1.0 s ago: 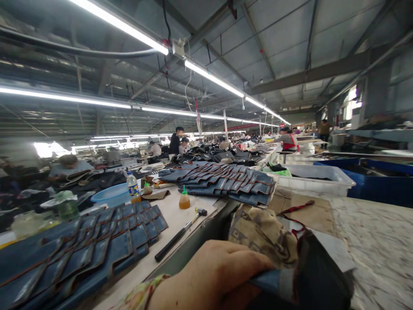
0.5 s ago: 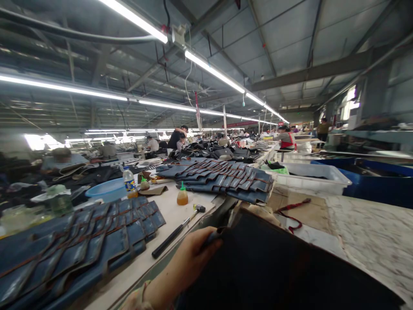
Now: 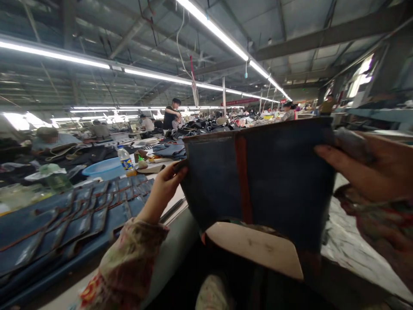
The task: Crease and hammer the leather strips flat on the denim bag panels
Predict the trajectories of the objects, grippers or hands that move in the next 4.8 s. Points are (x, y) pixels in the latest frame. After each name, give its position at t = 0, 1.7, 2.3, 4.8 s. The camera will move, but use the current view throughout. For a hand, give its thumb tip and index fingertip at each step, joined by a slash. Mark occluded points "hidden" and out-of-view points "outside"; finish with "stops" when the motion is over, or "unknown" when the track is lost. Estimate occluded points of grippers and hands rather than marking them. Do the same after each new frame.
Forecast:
blue denim bag panel with brown leather strips: (257, 177) (252, 261) (256, 254) (263, 238)
small whitish creasing tool: hidden (308, 282) (316, 294) (293, 249)
left hand: (190, 172)/(189, 166) (212, 229)/(206, 222) (281, 261)/(289, 247) unknown

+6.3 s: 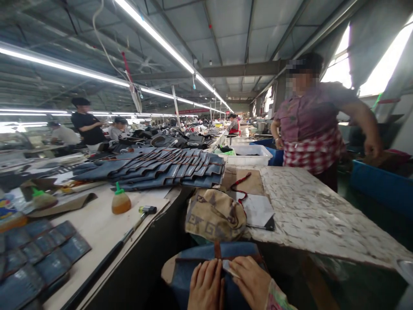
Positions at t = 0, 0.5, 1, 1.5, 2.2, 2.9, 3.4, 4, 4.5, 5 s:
blue denim bag panel with brown leather strips: (216, 269) (220, 281) (220, 285) (219, 282) (218, 279) (217, 293) (215, 290) (217, 293) (219, 291) (223, 290)
small whitish creasing tool: (227, 266) (231, 265) (228, 263) (224, 265) (219, 264) (210, 258) (194, 261) (203, 263) (211, 265) (234, 274)
left hand: (220, 279)/(222, 263) (218, 272)/(225, 264) (210, 282)/(217, 261) (214, 272)/(220, 267) (211, 281)/(218, 269) (200, 282)/(206, 262) (186, 284)/(191, 264) (173, 282)/(173, 262) (176, 284)/(184, 264) (114, 265)/(113, 255)
right hand: (238, 278)/(227, 267) (243, 275)/(232, 266) (236, 269)/(228, 263) (230, 269)/(224, 267) (226, 270)/(220, 270) (218, 265)/(209, 264) (200, 269)/(193, 268) (179, 274)/(173, 271) (218, 271)/(209, 271) (244, 289)/(232, 277)

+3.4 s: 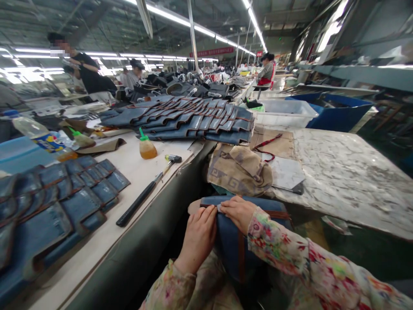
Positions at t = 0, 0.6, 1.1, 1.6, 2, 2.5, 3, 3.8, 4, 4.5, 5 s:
blue denim bag panel with brown leather strips: (241, 232) (243, 235) (246, 234) (249, 234) (251, 234) (252, 231) (251, 230) (246, 227) (249, 227) (247, 231) (246, 232)
black-handled hammer: (152, 187) (152, 187) (152, 187) (151, 188) (177, 192) (221, 238) (223, 242) (233, 234) (245, 232) (243, 243) (203, 234)
small whitish creasing tool: (221, 208) (230, 211) (237, 214) (262, 225) (273, 228) (273, 228) (274, 228) (273, 229) stops
left hand: (214, 223)/(218, 210) (201, 219)/(201, 205) (204, 221)/(212, 208) (150, 199)/(148, 191) (173, 207)/(171, 216) (213, 251)/(209, 261) (211, 263)/(211, 259) (230, 253)/(229, 251) (241, 246)/(239, 250) (238, 255)/(236, 263) (199, 259)/(200, 259)
right hand: (227, 214)/(219, 212) (207, 215)/(200, 211) (245, 220)/(235, 217) (271, 238)/(259, 227) (282, 241)/(269, 229) (286, 242)/(272, 228) (288, 243)/(274, 229) (289, 246)/(274, 231) (291, 249)/(276, 233) (288, 249)/(275, 234) (287, 250)/(274, 233)

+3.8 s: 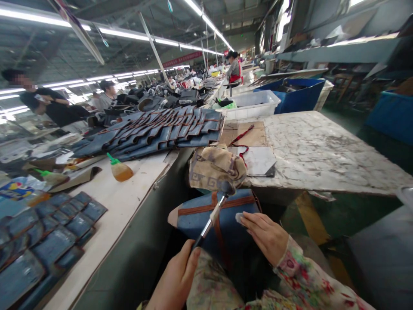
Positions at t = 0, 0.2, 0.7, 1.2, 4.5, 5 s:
black-handled hammer: (204, 232) (215, 228) (213, 238) (177, 241) (128, 199) (128, 199)
small whitish creasing tool: (240, 218) (242, 219) (242, 221) (242, 220) hidden (250, 196)
left hand: (200, 251)/(204, 249) (209, 242)/(212, 246) (207, 251)/(209, 258) (172, 265)/(178, 264) unknown

